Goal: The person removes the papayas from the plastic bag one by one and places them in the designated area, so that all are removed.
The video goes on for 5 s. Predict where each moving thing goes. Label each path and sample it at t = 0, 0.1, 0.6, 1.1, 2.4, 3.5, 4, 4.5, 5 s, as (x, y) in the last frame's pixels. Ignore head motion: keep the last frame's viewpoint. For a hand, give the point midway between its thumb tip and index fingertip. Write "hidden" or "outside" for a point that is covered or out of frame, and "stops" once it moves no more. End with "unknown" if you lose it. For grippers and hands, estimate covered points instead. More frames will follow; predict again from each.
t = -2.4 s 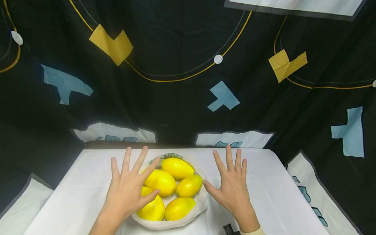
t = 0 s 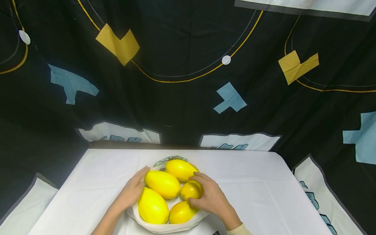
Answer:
small yellow papaya: (192, 190) (193, 190) (192, 191) (193, 191) (208, 172) (224, 164) (227, 167) (229, 170) (228, 172)
right hand: (184, 188) (184, 189) (185, 191) (186, 190) (199, 170) (216, 162) (220, 164) (221, 168) (221, 170)

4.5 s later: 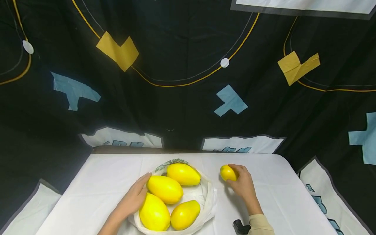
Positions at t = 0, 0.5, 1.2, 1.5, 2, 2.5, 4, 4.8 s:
right hand: (223, 172) (223, 173) (224, 168) (222, 163) (211, 161) (198, 162) (169, 173) (162, 182)

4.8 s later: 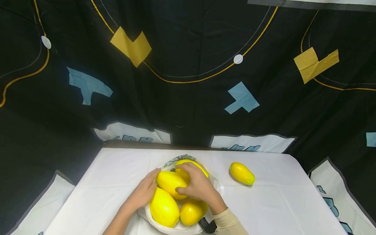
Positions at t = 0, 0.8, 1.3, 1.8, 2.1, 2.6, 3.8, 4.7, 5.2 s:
long yellow papaya: (173, 185) (172, 185) (174, 185) (178, 181) (183, 178) (192, 172) (220, 173) (230, 185) (233, 188)
right hand: (172, 178) (169, 184) (171, 184) (176, 180) (181, 177) (190, 172) (216, 172) (227, 184) (230, 187)

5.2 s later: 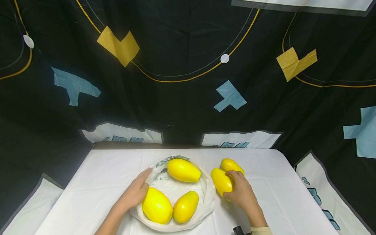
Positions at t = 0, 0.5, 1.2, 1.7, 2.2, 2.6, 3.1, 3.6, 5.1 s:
oval yellow papaya: (184, 170) (184, 170) (184, 170) (184, 170) (180, 169) (180, 169) (180, 169) (180, 171) (228, 159)
right hand: (220, 183) (216, 170) (196, 161) (181, 161) (177, 166) (174, 168) (175, 169) (176, 169) (225, 159)

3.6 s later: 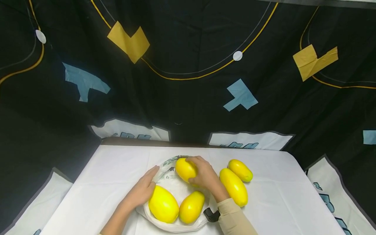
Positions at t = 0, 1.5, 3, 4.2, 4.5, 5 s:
oval yellow papaya: (188, 172) (238, 162) (262, 174) (265, 186) stops
right hand: (183, 168) (234, 160) (258, 168) (260, 179) (260, 179) (258, 169)

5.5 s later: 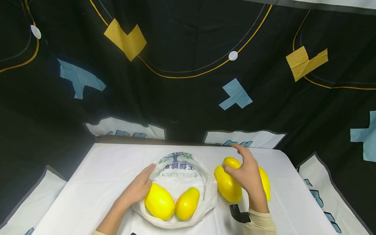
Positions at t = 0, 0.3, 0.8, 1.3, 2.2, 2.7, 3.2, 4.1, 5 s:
large plump yellow papaya: (159, 202) (159, 202) (159, 202) (159, 202) (159, 201) (160, 199) (164, 195) (182, 176) (208, 170)
right hand: (223, 154) (208, 156) (178, 168) (157, 187) (150, 200) (153, 198) (158, 194) (177, 178) (202, 171)

